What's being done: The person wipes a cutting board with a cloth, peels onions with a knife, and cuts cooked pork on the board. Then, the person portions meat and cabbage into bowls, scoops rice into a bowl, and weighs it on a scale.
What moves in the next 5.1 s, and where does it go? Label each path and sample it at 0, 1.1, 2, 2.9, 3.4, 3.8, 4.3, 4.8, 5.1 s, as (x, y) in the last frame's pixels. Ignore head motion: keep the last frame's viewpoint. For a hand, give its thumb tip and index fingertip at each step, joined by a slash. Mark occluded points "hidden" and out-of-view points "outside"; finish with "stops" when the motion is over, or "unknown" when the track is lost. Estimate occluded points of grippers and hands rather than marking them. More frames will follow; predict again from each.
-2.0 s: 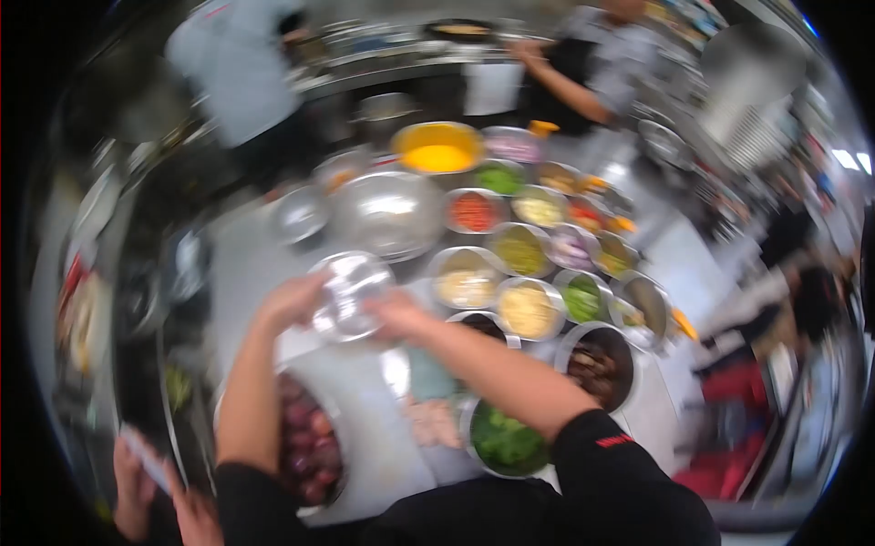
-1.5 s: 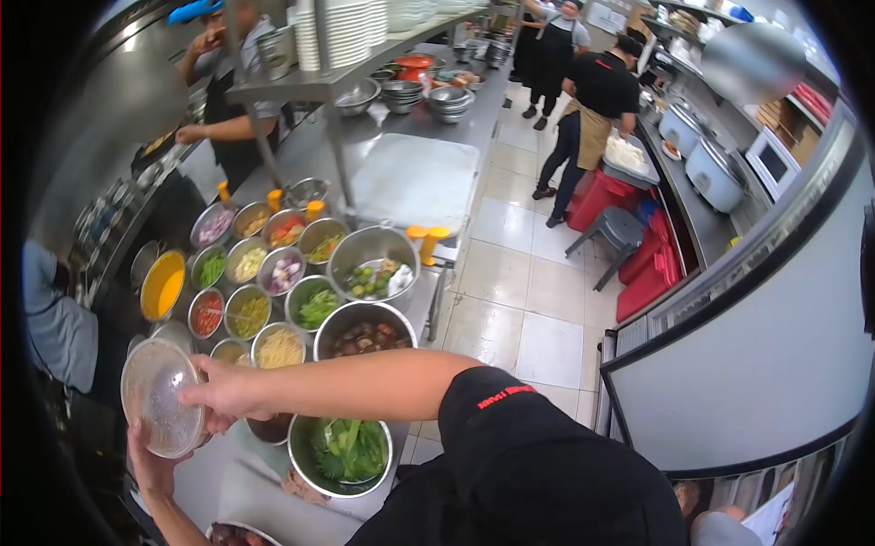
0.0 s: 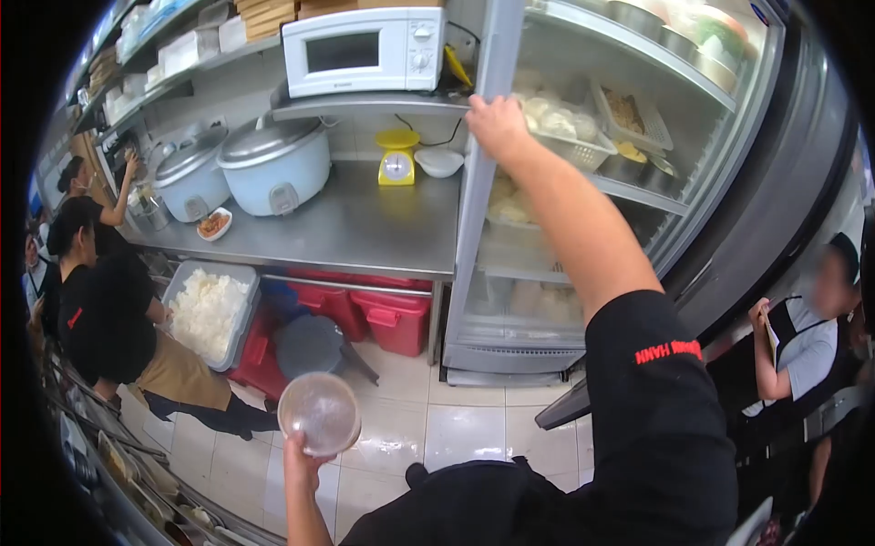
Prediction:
round translucent plastic container: (319, 414) (568, 294) hidden hidden hidden hidden hidden hidden hidden
glass refrigerator door: (595, 191) (739, 269) hidden hidden hidden hidden hidden hidden hidden
left hand: (300, 433)/(302, 418) (560, 297)/(548, 289) unknown
right hand: (486, 128)/(484, 122) (640, 379)/(661, 379) unknown

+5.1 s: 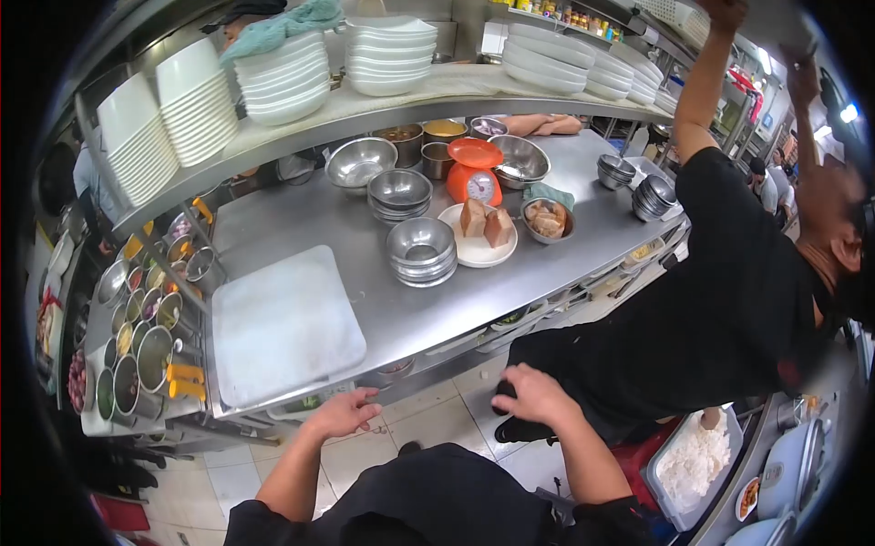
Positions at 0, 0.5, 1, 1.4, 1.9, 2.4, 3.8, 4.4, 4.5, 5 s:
square block of cooked pork belly: (473, 218) (473, 218) (476, 211) (352, 269) (284, 321) (273, 339) stops
long knife with yellow handle: (186, 390) (186, 390) (186, 390) (182, 408) (143, 400) (208, 349) (253, 344) (235, 356) (237, 363) (242, 375)
left hand: (377, 409)/(373, 393) (342, 357)/(331, 347) (221, 379)/(215, 379) (205, 395)/(199, 389) (125, 445)/(118, 409) (204, 380)/(199, 375) (234, 370)/(230, 372) (214, 384)/(208, 383) (211, 387)/(205, 385) (220, 391)/(219, 390)
right hand: (497, 401)/(506, 375) (475, 228)/(477, 203) (468, 208)/(463, 188) (333, 279)/(324, 244) (278, 337)/(279, 291) (267, 332)/(272, 308) (269, 335)/(271, 322) stops

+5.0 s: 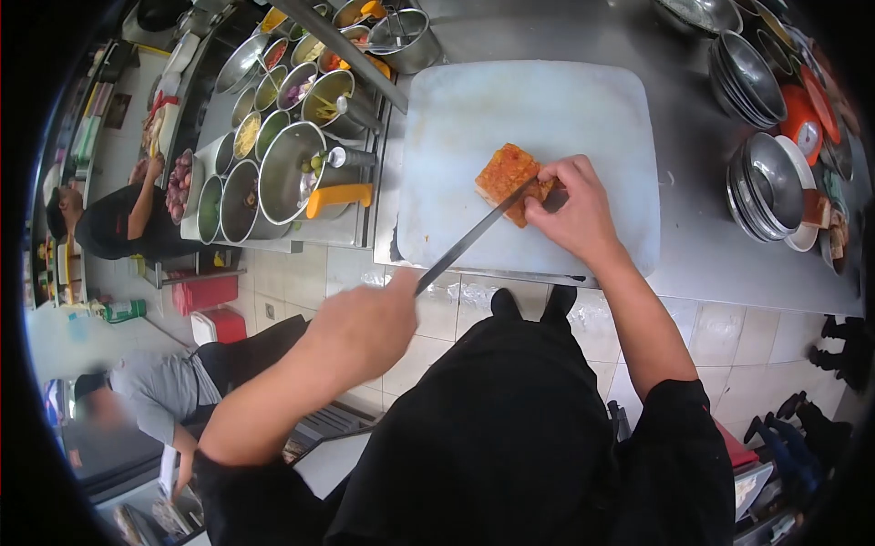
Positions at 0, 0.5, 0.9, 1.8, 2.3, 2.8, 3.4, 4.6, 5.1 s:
square block of cooked pork belly: (514, 183) (507, 188) (501, 196) (752, 324) (703, 160) (191, 135) (214, 107) (214, 107) hidden
long knife with yellow handle: (458, 250) (431, 297) (317, 297) (332, 233) stops
steel mixing bowl: (752, 78) (752, 78) (752, 78) (757, 76) (695, 159) (192, 136) (216, 108) (216, 108) hidden
small steel bowl: (772, 183) (772, 183) (772, 183) (772, 183) (772, 183) (772, 183) (772, 183) (788, 190) (586, 351)
left hand: (417, 291)/(412, 281) (389, 344)/(380, 338) (291, 345)/(287, 348) (762, 144)/(753, 122) (643, 79)/(661, 52) (180, 152)/(176, 150) (187, 126)/(195, 125) (412, 381)/(402, 332) (559, 379)/(548, 343)
right hand: (535, 199)/(546, 179) (528, 206)/(539, 179) (531, 217)/(478, 170) (731, 348)/(775, 296) unknown

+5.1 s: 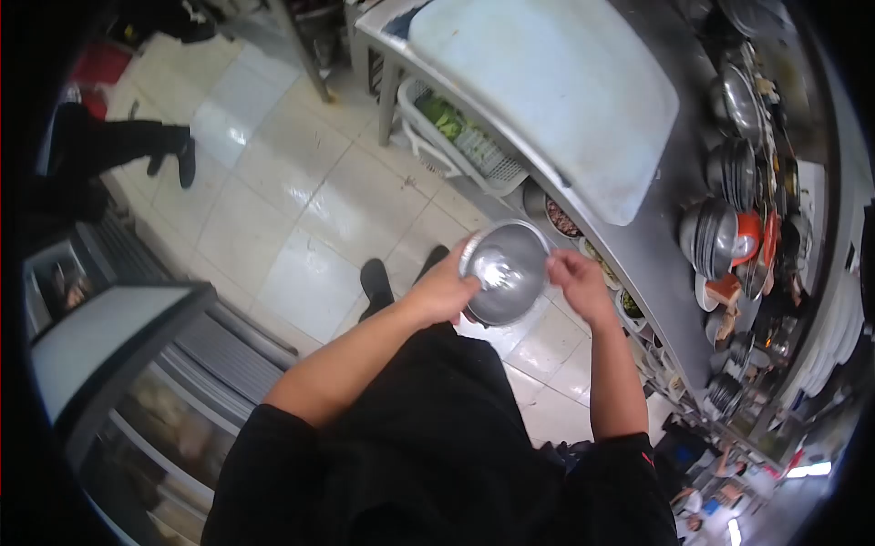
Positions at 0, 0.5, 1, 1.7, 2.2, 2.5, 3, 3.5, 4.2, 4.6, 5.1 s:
small steel bowl: (505, 273) (479, 276) (531, 256) (640, 275) (675, 210) stops
small steel bowl: (716, 236) (716, 236) (716, 236) (716, 236) (736, 256) (598, 330) (517, 304) (557, 291) (591, 283) (581, 286) (609, 340)
portion of chopped meat: hidden hidden (536, 253) (626, 272) (662, 209) stops
handful of shredded cabbage: hidden hidden hidden hidden hidden hidden hidden hidden (595, 286) (585, 289) (617, 347)
left hand: (483, 285)/(474, 240) (470, 290)/(447, 264) (523, 272)/(515, 252) (641, 297)/(630, 267) (627, 313)/(612, 285) (591, 349)/(576, 313) (508, 316)/(500, 295) (549, 304)/(544, 283) (589, 291)/(582, 274) (577, 296)/(571, 277) (599, 339)/(597, 313)
right hand: (556, 260)/(558, 253) (574, 195)/(584, 185) (551, 257)/(553, 233) (706, 292)/(721, 283) (729, 294)/(733, 292) (595, 380)/(604, 366) (601, 243)/(619, 231) (606, 239)/(624, 226) (628, 287)/(636, 280) (627, 294)/(636, 288) (640, 347)/(648, 329)

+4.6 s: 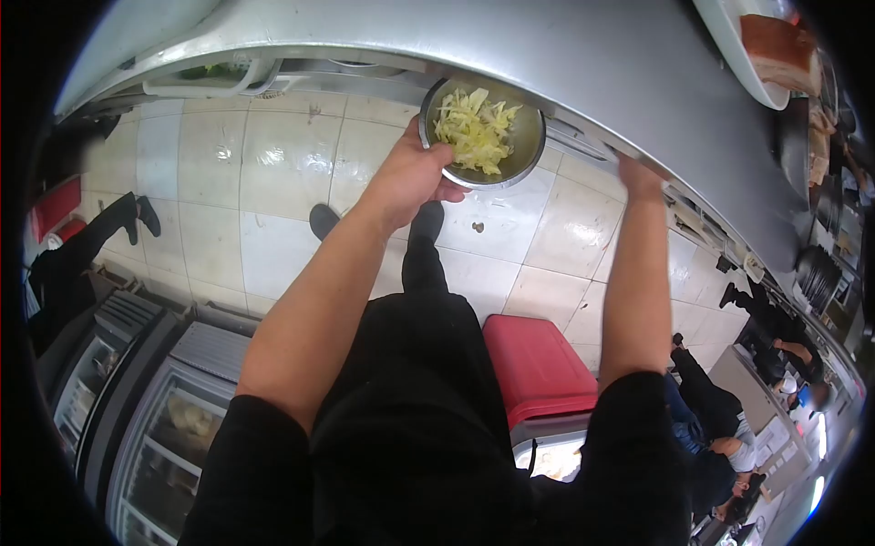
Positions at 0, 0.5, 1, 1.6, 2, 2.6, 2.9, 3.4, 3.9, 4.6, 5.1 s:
small steel bowl: hidden hidden hidden hidden hidden hidden hidden hidden (682, 64) (766, 257) (810, 179)
small steel bowl: (481, 131) (455, 252) hidden hidden hidden hidden hidden hidden (657, 137) (756, 260) (800, 178)
portion of chopped meat: outside outside hidden hidden hidden hidden hidden hidden (751, 155) (778, 288) (818, 207)
handful of shredded cabbage: (476, 131) (445, 264) hidden hidden hidden hidden hidden hidden hidden hidden hidden
left hand: (449, 152)/(443, 122) (386, 251)/(400, 176) unknown
right hand: (605, 121)/(621, 106) (479, 260)/(453, 171) unknown

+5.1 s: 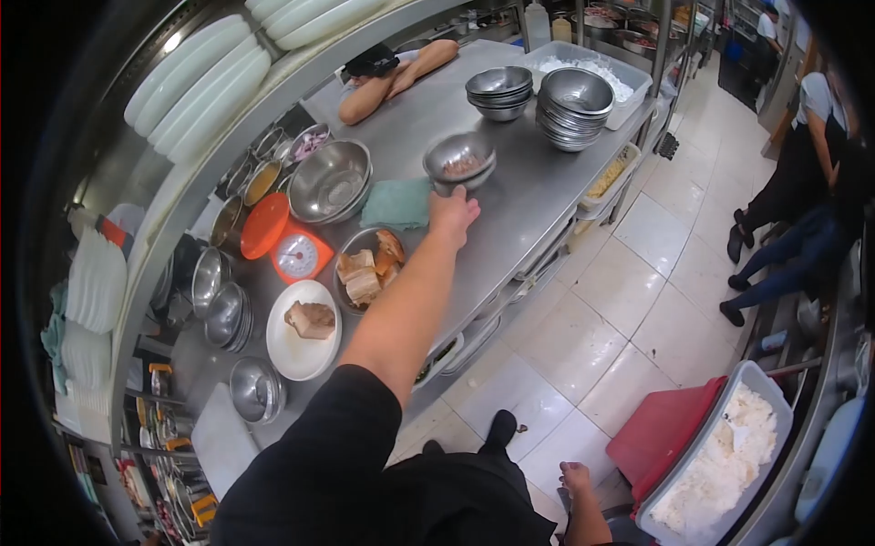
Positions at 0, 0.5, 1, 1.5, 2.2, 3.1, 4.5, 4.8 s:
small steel bowl: (458, 158) (436, 126) stops
small steel bowl: (462, 171) (440, 140) stops
steel mixing bowl: (224, 314) (226, 325) (281, 330) (346, 333) (679, 489) (691, 475) (594, 424) (457, 399)
thin clear plastic bag: hidden hidden hidden (703, 527) (696, 517) (752, 527) hidden hidden
portion of chopped meat: (462, 167) (391, 138) hidden hidden hidden hidden hidden hidden
left hand: (466, 190)/(440, 193) (229, 286)/(222, 274) (219, 330)/(218, 324) (338, 381)/(344, 362) (684, 515)/(712, 503) (695, 489)/(702, 469) (575, 491)/(580, 458) (444, 487)/(433, 456)
right hand: (562, 465)/(563, 468) (578, 436)/(585, 437) (588, 448)/(593, 453) (700, 503)/(706, 515) (701, 512)/(693, 518) (747, 532)/(747, 522) (697, 544)/(716, 521) (717, 510)/(729, 496)

